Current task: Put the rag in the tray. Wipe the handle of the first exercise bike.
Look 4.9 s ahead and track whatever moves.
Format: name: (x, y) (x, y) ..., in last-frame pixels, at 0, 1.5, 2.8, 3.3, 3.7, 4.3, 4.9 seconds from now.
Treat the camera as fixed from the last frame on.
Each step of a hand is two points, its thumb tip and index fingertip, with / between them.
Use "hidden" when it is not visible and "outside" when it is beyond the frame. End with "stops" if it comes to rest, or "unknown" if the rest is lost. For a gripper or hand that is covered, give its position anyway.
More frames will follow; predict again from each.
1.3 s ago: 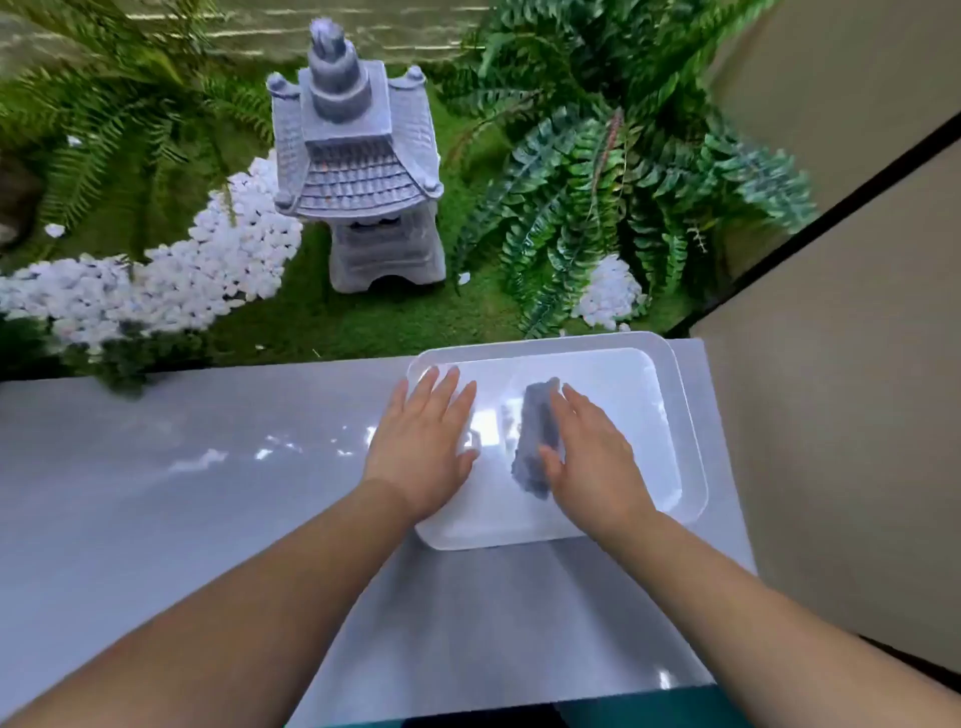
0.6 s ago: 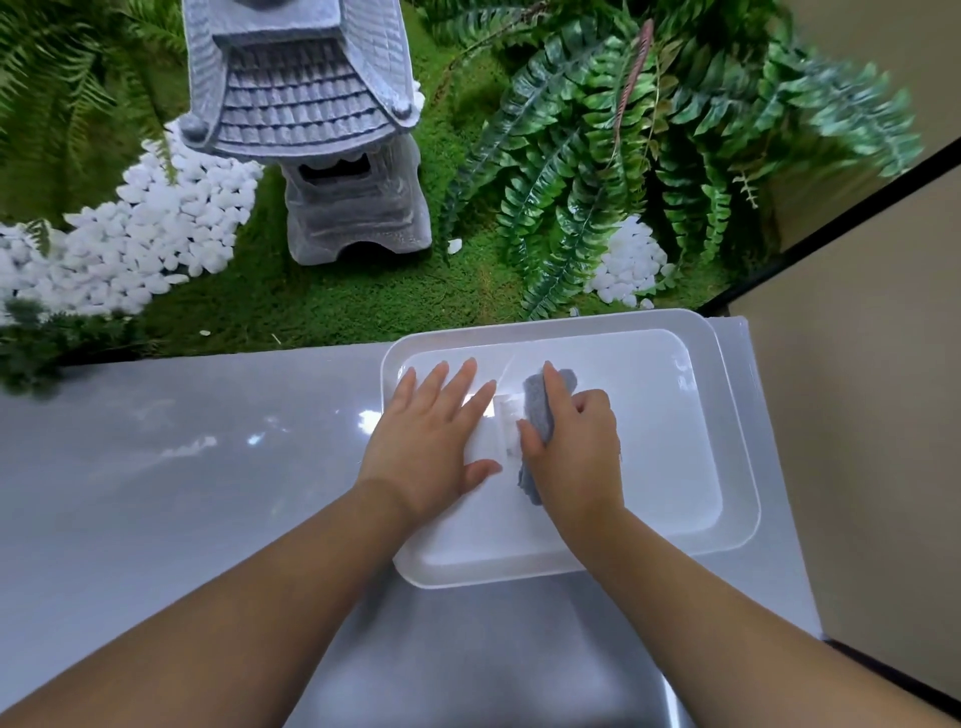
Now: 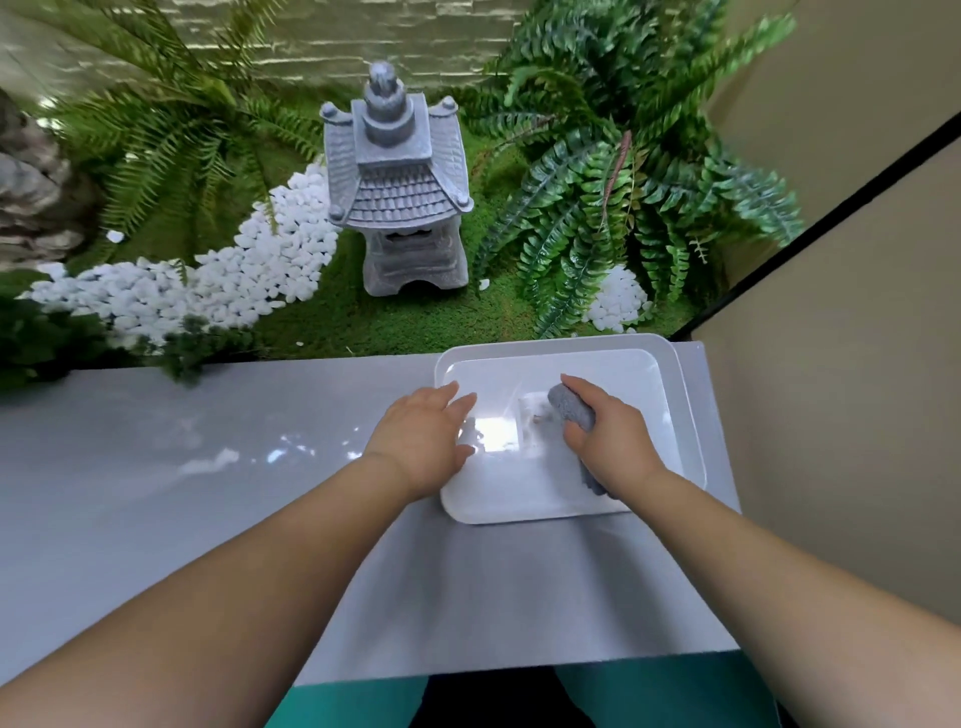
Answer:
gray rag: (575, 417) outside hidden hidden hidden hidden hidden
left hand: (472, 438)/(472, 384) outside unknown
right hand: (577, 422)/(564, 374) outside unknown

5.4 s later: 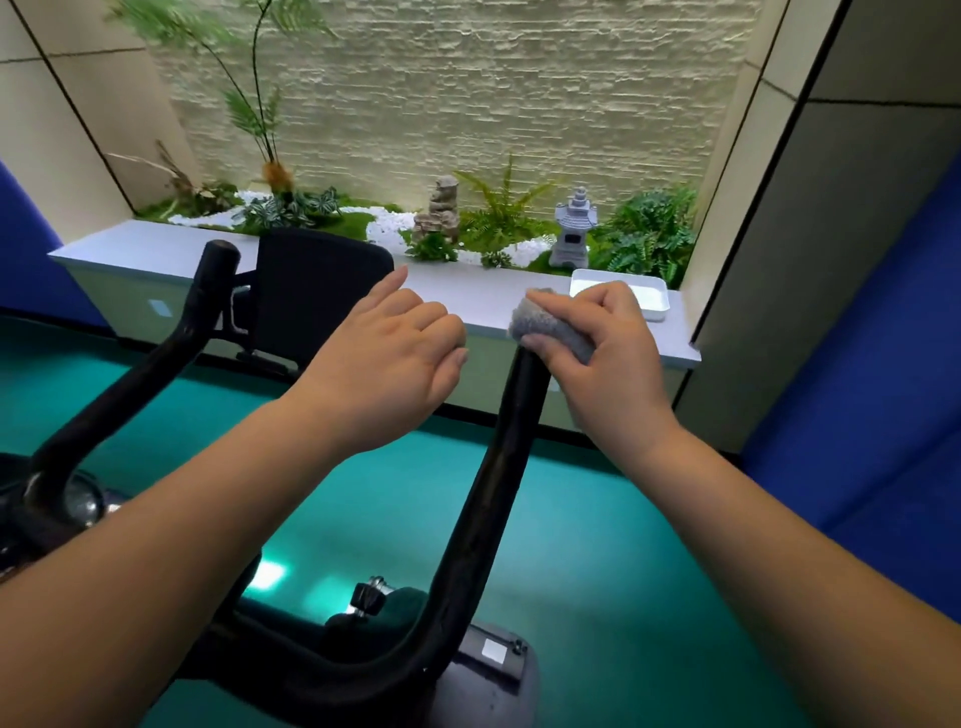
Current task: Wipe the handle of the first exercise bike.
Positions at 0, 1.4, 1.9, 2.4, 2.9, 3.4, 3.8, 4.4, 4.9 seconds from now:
gray rag: (547, 326) (550, 421) (555, 386) (514, 343) (507, 324) (514, 380) (508, 430) (540, 443) (554, 421)
left hand: (459, 343)/(442, 348) (457, 342)/(439, 350) (460, 346)/(455, 338) (441, 352)/(444, 313) (441, 354)/(447, 314) (444, 354)/(454, 314) (440, 383)/(465, 324) (442, 415)/(460, 375) (445, 404)/(459, 379)
right hand: (529, 333)/(534, 283) (551, 376)/(539, 386) (535, 386)/(555, 339) (494, 348)/(506, 312) (485, 318)/(513, 305) (492, 394)/(495, 355) (488, 437)/(493, 393) (524, 432)/(527, 400) (567, 371)/(543, 381)

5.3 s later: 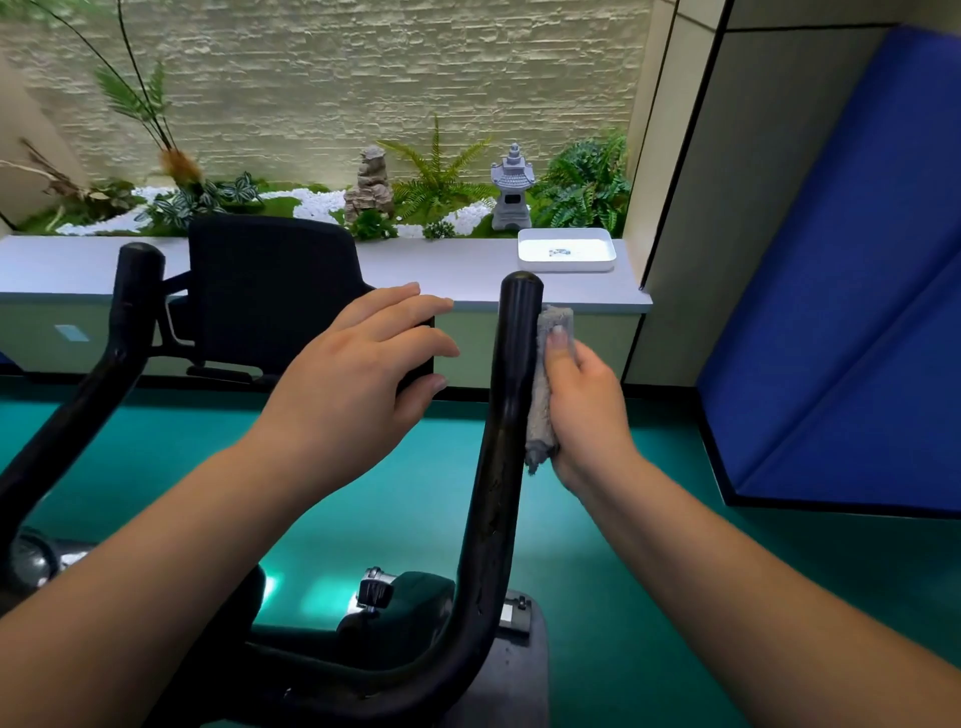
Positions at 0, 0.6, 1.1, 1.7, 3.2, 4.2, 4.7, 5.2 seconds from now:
gray rag: (544, 384) (533, 475) (541, 418) (512, 399) (480, 555) (530, 499) (528, 553) (449, 560)
left hand: (435, 383)/(447, 359) (435, 381)/(445, 365) (435, 381)/(449, 370) (430, 398)/(450, 366) (256, 554)/(293, 491) (248, 562)/(299, 526) (246, 555)/(291, 534) (244, 560)/(285, 542)
right hand: (553, 330)/(522, 348) (530, 399)/(494, 434) (533, 357)/(512, 385) (492, 412)/(487, 368) (448, 568)/(442, 543) (509, 488)/(511, 468) (537, 516)/(506, 566) (410, 572)/(430, 526)

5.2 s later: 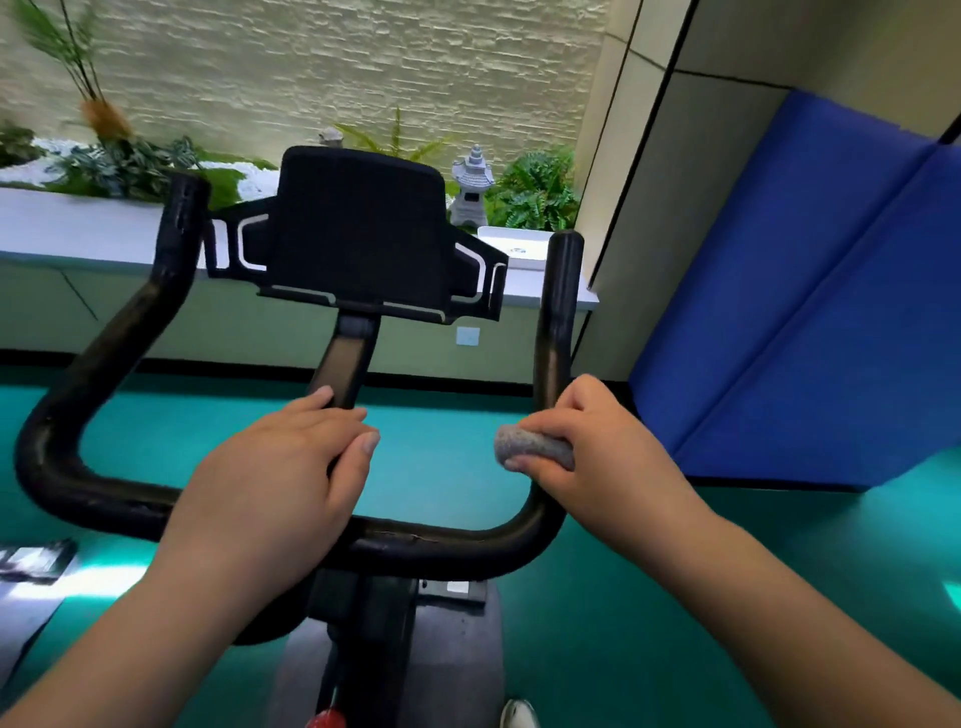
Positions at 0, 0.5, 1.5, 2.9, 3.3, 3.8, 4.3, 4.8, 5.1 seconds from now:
gray rag: (529, 446) (517, 394) (554, 467) (426, 538) (458, 512) (401, 490) (402, 501) (454, 496) (457, 492)
left hand: (366, 437)/(378, 438) (356, 439)/(369, 442) (339, 486)/(349, 442) (290, 510)/(318, 446) (290, 511)/(321, 451) (287, 511)/(319, 455) (284, 509)/(318, 454) (288, 507)/(322, 455) (299, 500)/(326, 458)
right hand: (501, 453)/(506, 424) (497, 408)/(532, 387) (530, 482)/(526, 460) (411, 562)/(420, 516) (430, 528)/(453, 515) (367, 510)/(381, 498) (357, 507)/(364, 493) (408, 516)/(407, 502) (405, 510)/(407, 501)

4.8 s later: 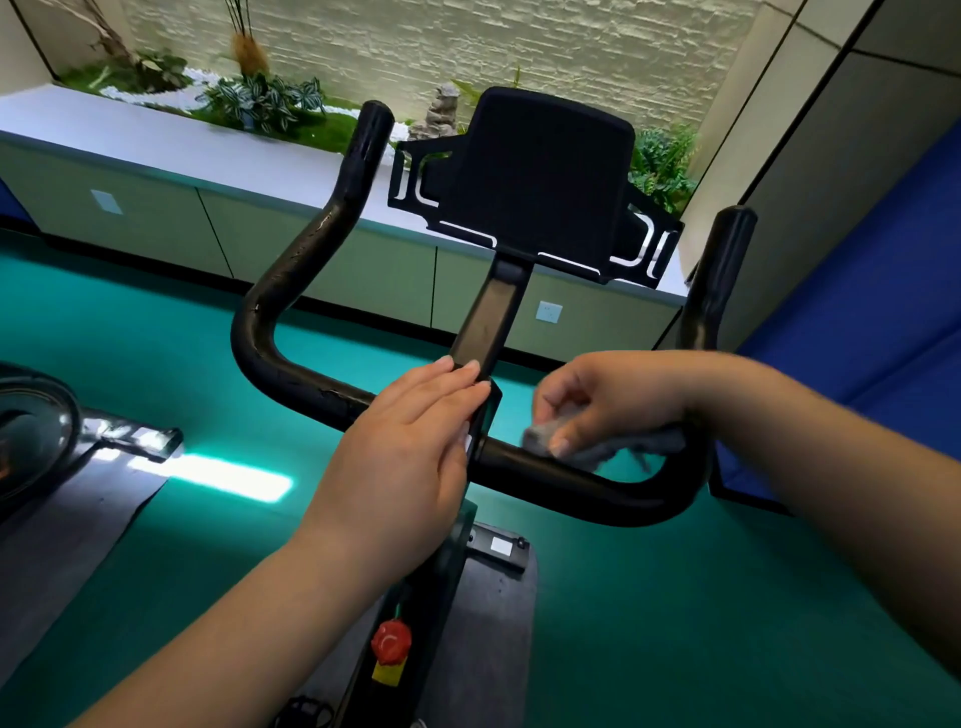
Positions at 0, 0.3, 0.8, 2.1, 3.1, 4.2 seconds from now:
gray rag: (593, 446) (594, 444) (652, 438) (640, 419) (550, 432) (497, 482)
left hand: (458, 421)/(480, 384) (467, 417)/(482, 387) (466, 413)/(484, 382) (462, 410)/(484, 380) (437, 415)/(473, 377) (428, 417)/(472, 380)
right hand: (544, 456)/(547, 443) (541, 450)/(543, 442) (647, 467)/(628, 463) (644, 439)/(642, 431) (525, 439)/(532, 434) (489, 478)/(498, 470)

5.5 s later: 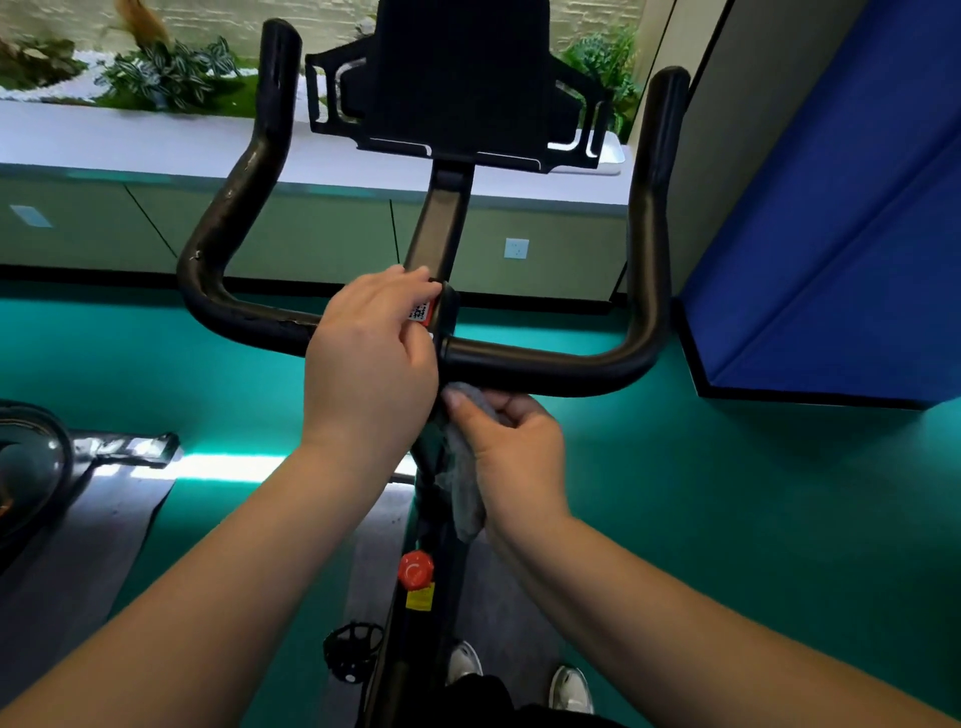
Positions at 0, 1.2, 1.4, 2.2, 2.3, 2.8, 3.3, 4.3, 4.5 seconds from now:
gray rag: (464, 458) (616, 444) (637, 435) (650, 365) (644, 375) (665, 326) (673, 246) (705, 117) (715, 186)
left hand: (398, 321)/(431, 286) (406, 315)/(428, 283) (406, 316)/(431, 284) (405, 320)/(427, 286) (407, 319)/(429, 287) (439, 299)/(462, 275) (552, 199)/(565, 147) (634, 119)/(599, 84) (630, 130)/(601, 77)
right hand: (449, 395)/(458, 397) (640, 371)/(619, 360) (659, 374)/(645, 357) (691, 312)/(686, 284) (690, 318)/(677, 296) (700, 254)/(656, 262) (694, 180)/(652, 201) (696, 82)/(677, 67) (698, 151)/(684, 134)

